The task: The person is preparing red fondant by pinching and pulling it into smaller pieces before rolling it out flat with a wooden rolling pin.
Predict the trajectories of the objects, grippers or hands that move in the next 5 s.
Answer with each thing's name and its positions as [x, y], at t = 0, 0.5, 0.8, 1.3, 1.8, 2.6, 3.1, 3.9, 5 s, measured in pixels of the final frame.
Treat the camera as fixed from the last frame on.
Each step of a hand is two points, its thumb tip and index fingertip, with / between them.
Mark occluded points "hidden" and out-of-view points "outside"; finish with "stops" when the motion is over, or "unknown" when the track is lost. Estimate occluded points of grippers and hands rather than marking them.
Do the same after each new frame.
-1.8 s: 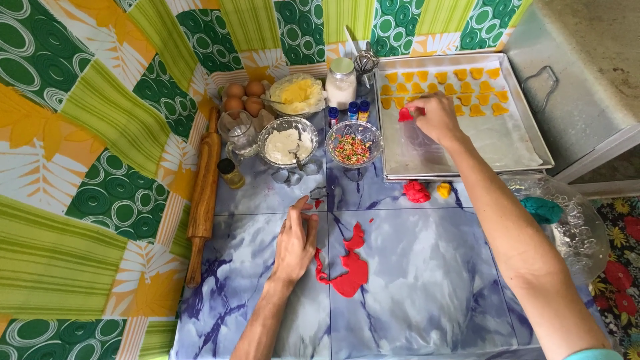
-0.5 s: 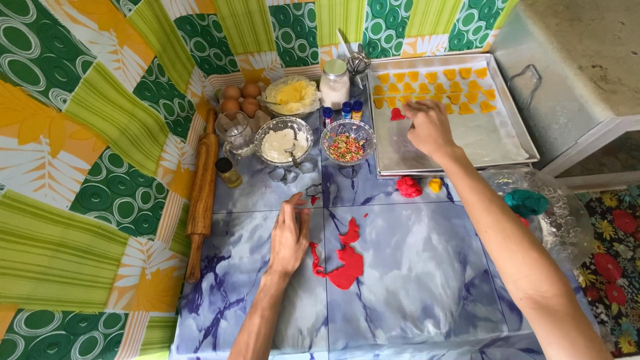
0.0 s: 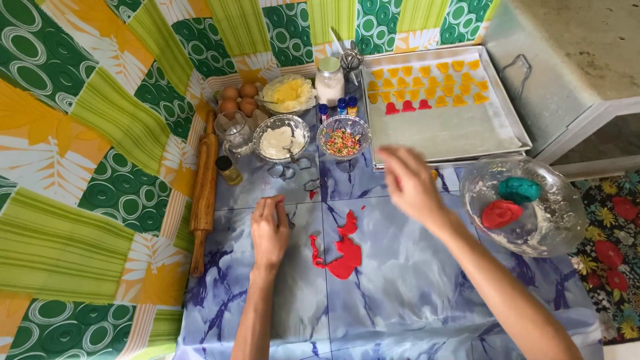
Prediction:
metal bell-shaped cookie cutter: [288, 220] [279, 226] [305, 242] [340, 264] stops
left hand: [279, 204]/[284, 200] [295, 234]/[284, 217] [319, 250]/[317, 226] [350, 278]/[352, 244] [348, 280]/[346, 247] [339, 272]/[328, 220] [338, 273]/[331, 221] [337, 272]/[325, 217] [342, 264]/[323, 214]
right hand: [386, 167]/[373, 152] [380, 207]/[372, 204] [380, 206]/[372, 205] [381, 209]/[372, 203] [381, 208]/[372, 204] [361, 229]/[357, 209] [348, 270]/[337, 224] [348, 273]/[335, 221] [340, 260]/[332, 209]

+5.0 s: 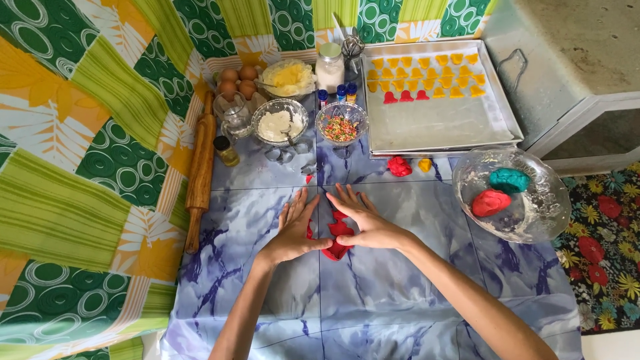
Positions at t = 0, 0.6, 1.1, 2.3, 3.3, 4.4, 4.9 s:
flattened red fondant piece: [340, 230] [340, 230] [340, 230] [341, 230] [345, 238] [342, 243] [339, 258]
left hand: [336, 246]/[319, 198] [339, 250]/[320, 198] [341, 256]/[321, 197] [336, 255]/[318, 198] [335, 255]/[317, 199] [337, 256]/[331, 205] [327, 253]/[332, 241]
right hand: [335, 242]/[329, 193] [335, 242]/[328, 193] [333, 257]/[328, 195] [344, 234]/[328, 229] [352, 244]/[340, 237] [332, 249]/[332, 245] [334, 238]/[326, 234]

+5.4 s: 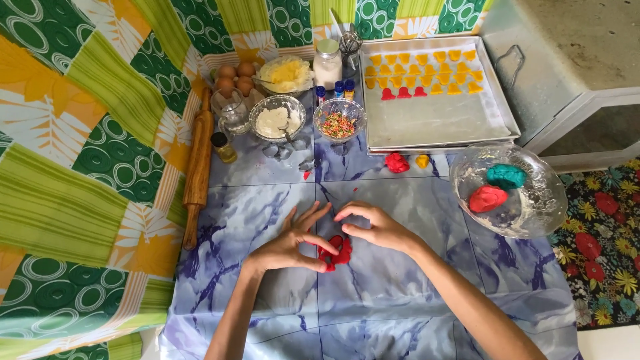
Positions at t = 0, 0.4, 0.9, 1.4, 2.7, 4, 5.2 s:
metal bell-shaped cookie cutter: [333, 246] [333, 246] [333, 246] [334, 245] [330, 245] [334, 243] [343, 202]
flattened red fondant piece: [337, 256] [337, 257] [338, 256] [340, 256] [313, 239] [294, 216] [291, 216]
left hand: [329, 273]/[335, 255] [324, 276]/[329, 267] [334, 259]/[319, 252] [334, 260]/[331, 251] [312, 249]/[318, 225] [305, 212]/[298, 192] [329, 242]/[345, 239]
right hand: [342, 229]/[336, 221] [341, 230]/[335, 222] [336, 239]/[333, 229] [339, 245]/[333, 239] [336, 246]/[331, 239] [339, 256]/[333, 240] [350, 216]/[345, 192]

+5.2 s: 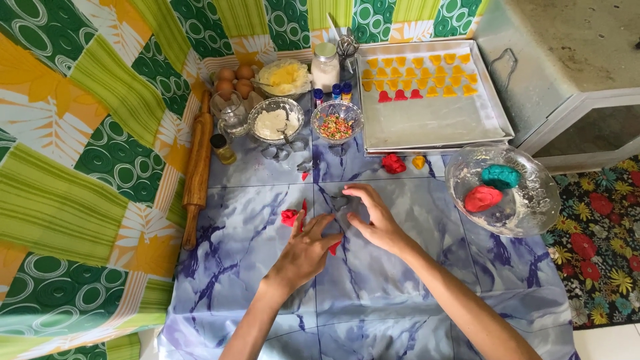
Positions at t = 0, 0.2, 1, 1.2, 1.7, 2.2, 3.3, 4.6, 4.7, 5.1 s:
red bell-shaped fondant cutout: [334, 247] [335, 245] [336, 224] [341, 215] [347, 201] [380, 101] [372, 97] stops
left hand: [327, 242]/[342, 240] [330, 242]/[340, 240] [331, 222]/[334, 198] [328, 197]/[330, 186] [309, 176]/[307, 163] [296, 174]/[290, 157] [295, 171]/[286, 151] [294, 169]/[285, 151] [294, 169]/[285, 151] [302, 173]/[294, 157]
right hand: [348, 217]/[342, 192] [348, 216]/[342, 193] [349, 211]/[343, 203] [342, 221]/[342, 207] [345, 205]/[346, 198] [379, 104]/[380, 94] [371, 98]/[371, 92] [384, 114]/[370, 99] [385, 115]/[368, 100] [389, 100]/[381, 84]

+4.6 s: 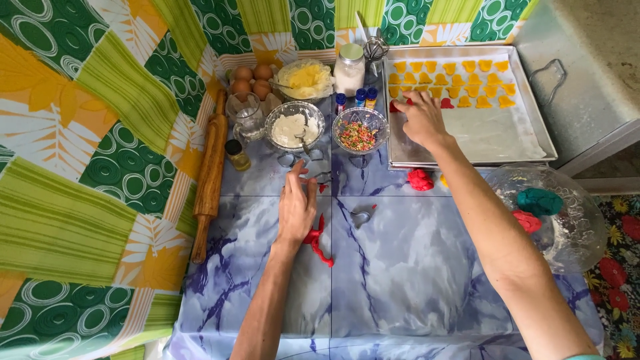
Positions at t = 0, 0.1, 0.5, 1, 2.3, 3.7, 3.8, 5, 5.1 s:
flattened red fondant piece: [314, 239] [314, 239] [314, 239] [314, 239] [316, 236] [345, 227] [344, 227] hidden hidden
crumpled red fondant lump: [420, 179] [420, 179] [420, 179] [415, 178] [349, 239] [358, 229] stops
left hand: [312, 182]/[304, 163] [312, 182]/[304, 162] [320, 186]/[312, 169] [310, 197]/[319, 184] [324, 194]/[317, 211] [354, 231]/[355, 226] [352, 229]/[352, 225] [354, 234]/[360, 229] [354, 232]/[358, 230]
right hand: [409, 123]/[394, 106] [410, 124]/[393, 108] [420, 112]/[413, 94] [415, 181]/[417, 174] [347, 249]/[345, 230] [357, 235]/[356, 226] [358, 235]/[356, 227] [354, 241]/[358, 225] [356, 241]/[358, 225]

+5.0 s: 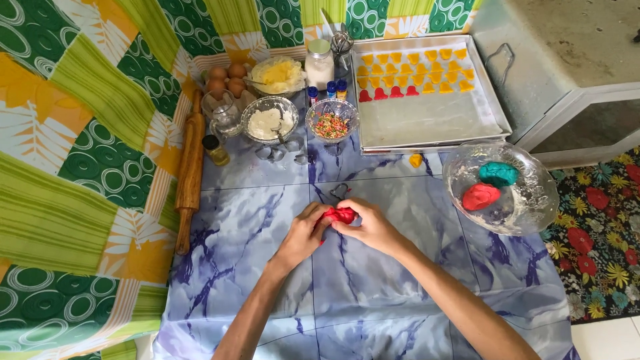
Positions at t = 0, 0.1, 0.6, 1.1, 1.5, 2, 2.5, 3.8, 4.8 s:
crumpled red fondant lump: [340, 215] [340, 216] [336, 215] [334, 212] [336, 214] [337, 216] [339, 215] [329, 223] [381, 185]
left hand: [332, 218]/[337, 213] [332, 216]/[336, 214] [326, 213]/[334, 216] [322, 208]/[328, 212] [333, 218]/[340, 207] [328, 210]/[332, 214] [322, 209]/[334, 208] [327, 224]/[330, 229] [311, 242]/[318, 218]
right hand: [333, 225]/[336, 210] [335, 225]/[336, 210] [338, 221]/[338, 209] [341, 216]/[341, 205] [343, 220]/[343, 204] [337, 225]/[339, 213] [342, 218]/[337, 207] [334, 220]/[336, 216] [376, 183]/[381, 176]

